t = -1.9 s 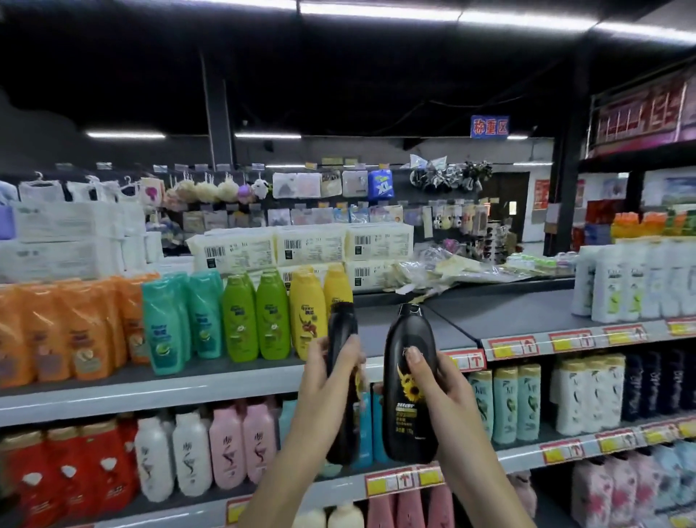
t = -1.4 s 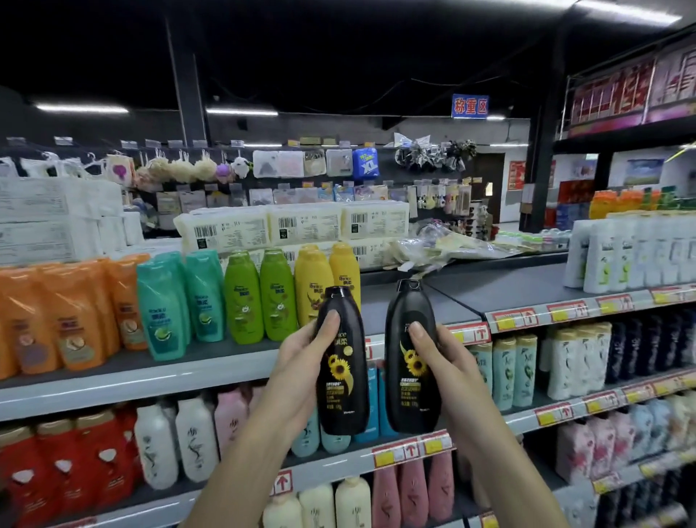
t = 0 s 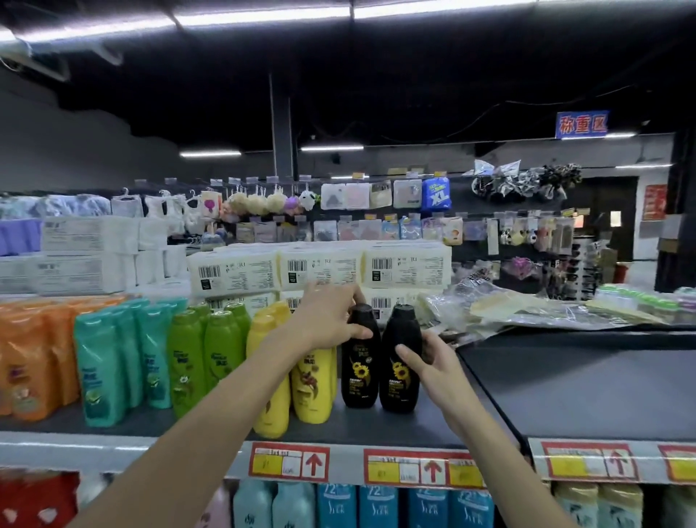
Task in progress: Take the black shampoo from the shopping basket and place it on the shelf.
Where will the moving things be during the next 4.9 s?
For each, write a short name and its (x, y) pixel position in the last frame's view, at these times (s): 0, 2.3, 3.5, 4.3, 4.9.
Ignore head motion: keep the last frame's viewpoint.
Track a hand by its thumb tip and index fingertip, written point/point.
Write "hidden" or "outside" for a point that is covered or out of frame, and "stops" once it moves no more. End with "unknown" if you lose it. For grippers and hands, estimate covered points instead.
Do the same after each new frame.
right hand: (397, 347)/(398, 334) (392, 352)/(391, 345) (399, 316)/(417, 300) outside outside

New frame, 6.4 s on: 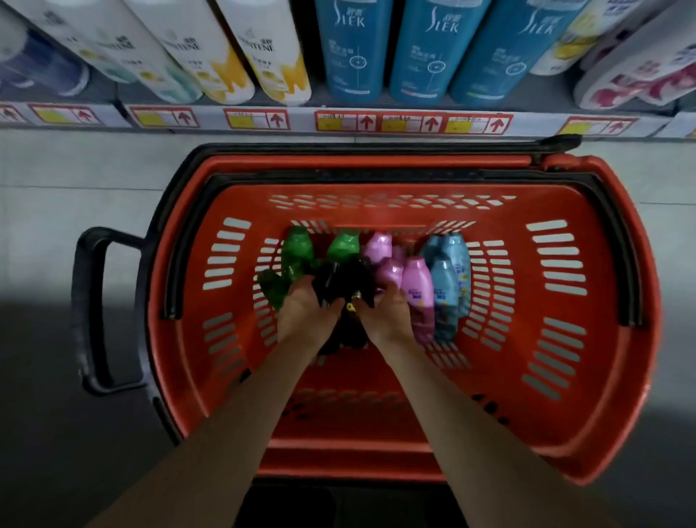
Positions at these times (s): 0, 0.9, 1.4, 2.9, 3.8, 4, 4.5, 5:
black sunflower shampoo bottle: (329, 292) (313, 309) (489, 307) hidden hidden hidden hidden hidden
black sunflower shampoo bottle: (360, 287) (385, 292) outside hidden hidden hidden hidden hidden
left hand: (340, 298)/(322, 283) (334, 319)/(320, 301) (626, 201)/(570, 157) unknown
right hand: (355, 299)/(378, 286) (380, 315)/(390, 291) unknown

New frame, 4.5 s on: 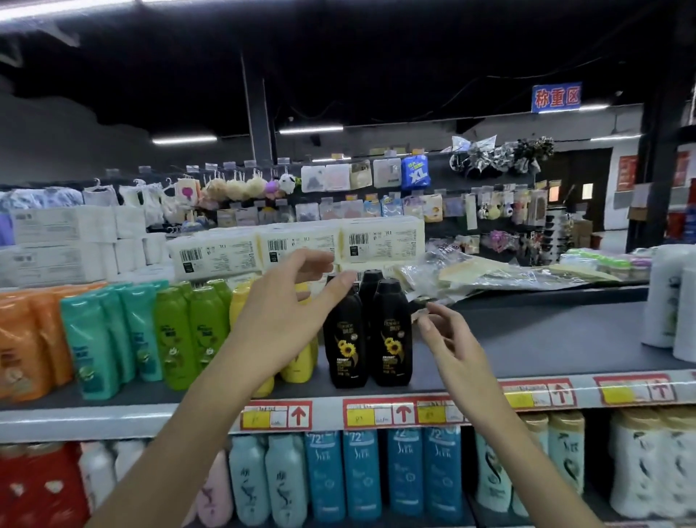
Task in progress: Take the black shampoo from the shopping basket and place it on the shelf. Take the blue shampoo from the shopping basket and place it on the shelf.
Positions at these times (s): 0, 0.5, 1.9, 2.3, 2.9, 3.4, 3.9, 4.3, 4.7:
left hand: (352, 270)/(340, 254) (248, 356)/(267, 330) unknown
right hand: (423, 319)/(422, 302) (396, 364)/(373, 355) unknown

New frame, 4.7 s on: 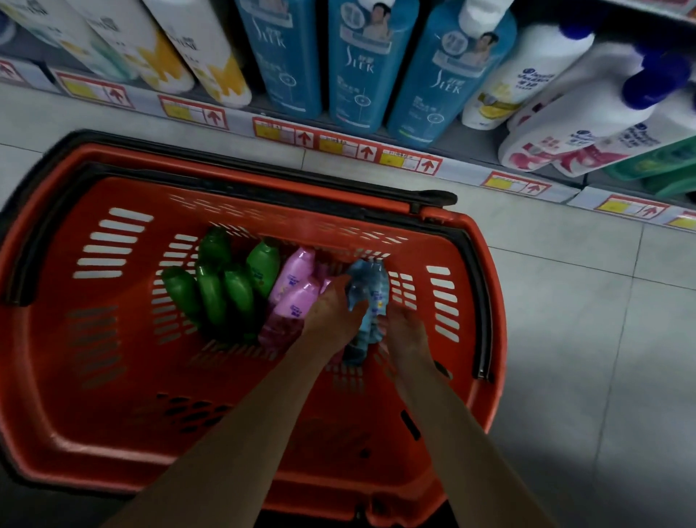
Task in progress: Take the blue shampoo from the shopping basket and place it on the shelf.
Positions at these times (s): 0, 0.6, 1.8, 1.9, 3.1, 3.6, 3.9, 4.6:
light blue shampoo bottle: (360, 310) (368, 319) (308, 295) (305, 297) hidden hidden hidden hidden
light blue shampoo bottle: (380, 292) (380, 292) (366, 302) (365, 307) hidden hidden hidden hidden
left hand: (364, 302)/(347, 277) (373, 317)/(371, 295) (305, 289)/(299, 266) (303, 287)/(297, 266) unknown
right hand: (389, 301)/(380, 307) (392, 297)/(380, 299) (348, 296)/(371, 281) (353, 302)/(367, 290) unknown

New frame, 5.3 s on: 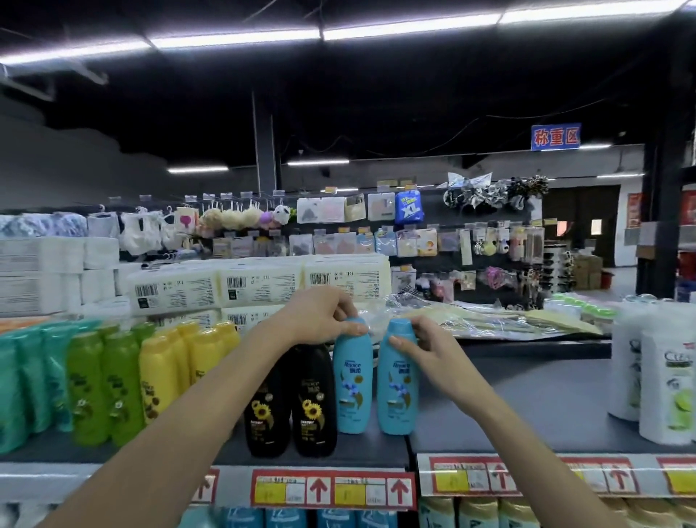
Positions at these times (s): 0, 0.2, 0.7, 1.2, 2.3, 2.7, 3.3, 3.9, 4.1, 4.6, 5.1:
black sunflower shampoo bottle: (266, 407) (266, 407) (266, 407) (266, 407) (266, 407) (252, 395) (227, 398) (227, 398) (227, 398) hidden hidden
black sunflower shampoo bottle: (314, 401) (314, 401) (314, 401) (314, 401) (305, 394) (297, 394) (267, 395) (267, 395) (267, 395) hidden hidden
left hand: (368, 329)/(353, 323) (361, 335)/(347, 329) (362, 324)/(347, 308) (206, 251)/(267, 248) (241, 412)/(226, 373) (254, 415)/(240, 376) (217, 409)/(199, 372) outside outside outside outside
right hand: (390, 338)/(394, 331) (377, 343)/(382, 334) (377, 348)/(389, 320) (364, 319)/(365, 282) (302, 431)/(321, 409) (298, 427)/(313, 408) (278, 416)/(311, 389) (109, 464)/(132, 453) outside outside outside

